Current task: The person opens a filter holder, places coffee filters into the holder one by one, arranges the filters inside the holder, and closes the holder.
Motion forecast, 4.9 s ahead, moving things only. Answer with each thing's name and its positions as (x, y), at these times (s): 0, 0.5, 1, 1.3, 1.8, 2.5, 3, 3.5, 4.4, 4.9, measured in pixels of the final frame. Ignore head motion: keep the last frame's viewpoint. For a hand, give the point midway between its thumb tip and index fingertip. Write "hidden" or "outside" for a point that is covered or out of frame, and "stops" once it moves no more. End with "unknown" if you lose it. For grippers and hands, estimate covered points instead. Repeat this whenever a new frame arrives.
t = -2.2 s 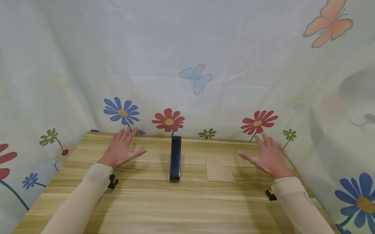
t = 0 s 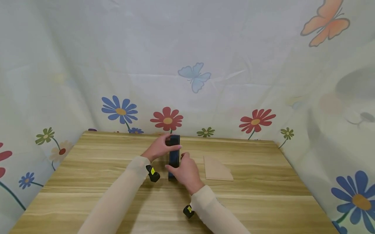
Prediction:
black filter holder with translucent hinged lid: (174, 157) (174, 157) (174, 157) (174, 157) (174, 159) (172, 166) (172, 171) (173, 178) stops
left hand: (181, 141) (182, 143) (182, 143) (182, 142) (181, 145) (176, 155) (174, 162) (176, 168) (175, 172) (175, 174)
right hand: (178, 159) (176, 159) (176, 160) (176, 160) (177, 162) (177, 168) (176, 175) (177, 181) (178, 181) (175, 174)

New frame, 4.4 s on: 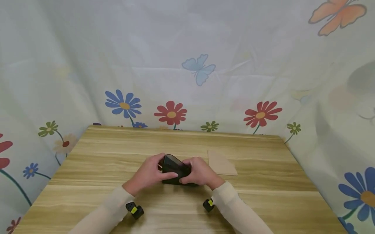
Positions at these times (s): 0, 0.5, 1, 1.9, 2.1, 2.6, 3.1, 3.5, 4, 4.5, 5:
left hand: (179, 167) (178, 168) (179, 170) (178, 170) (179, 170) (178, 171) (177, 172) (176, 173) stops
right hand: (182, 175) (179, 169) (168, 160) (167, 160) (168, 159) (177, 156) (188, 155) (196, 154) (211, 156) (219, 160) (221, 162)

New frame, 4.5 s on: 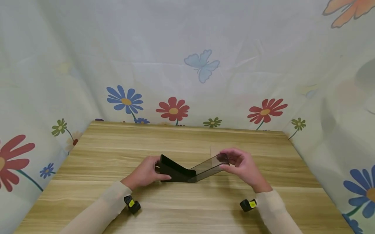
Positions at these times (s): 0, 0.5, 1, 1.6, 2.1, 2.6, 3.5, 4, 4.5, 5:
brown paper coffee filter: (218, 161) (218, 161) (218, 161) (218, 161) (218, 161) (218, 161) (227, 162) (227, 161) (226, 159) (227, 156)
right hand: (221, 158) (223, 160) (223, 160) (232, 148) (229, 149) (228, 153) (226, 156) (228, 154) (228, 152) (229, 151)

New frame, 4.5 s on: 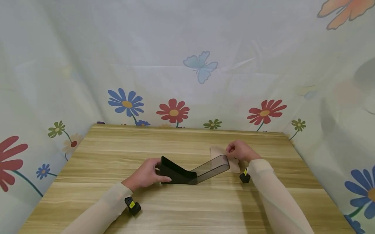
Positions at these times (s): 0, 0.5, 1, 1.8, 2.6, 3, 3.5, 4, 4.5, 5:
brown paper coffee filter: (224, 158) (225, 155) (229, 151) (229, 142) (205, 143) (195, 150) (188, 158) (182, 166) (178, 168) (175, 169)
right hand: (228, 153) (229, 152) (233, 149) (235, 139) (215, 142) (200, 149) (192, 157) (187, 163) (185, 169) (183, 171)

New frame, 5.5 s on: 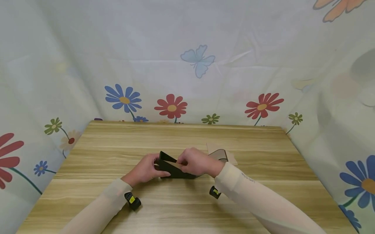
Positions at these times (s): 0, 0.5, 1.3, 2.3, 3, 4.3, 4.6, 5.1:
right hand: (183, 168) (182, 169) (183, 163) (218, 136) (226, 145) stops

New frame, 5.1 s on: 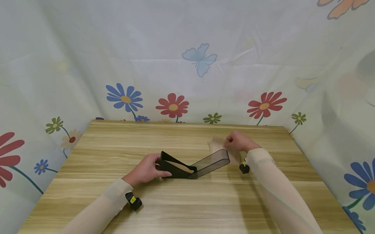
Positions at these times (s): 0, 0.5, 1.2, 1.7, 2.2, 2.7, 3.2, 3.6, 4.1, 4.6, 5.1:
brown paper coffee filter: (226, 148) (225, 147) (227, 139) (222, 131) (211, 124) (199, 135) (190, 148) (185, 155) (183, 160) (181, 161) (181, 162)
right hand: (230, 145) (229, 142) (233, 137) (229, 130) (221, 125) (209, 134) (199, 145) (195, 152) (191, 158) (189, 161) (186, 164)

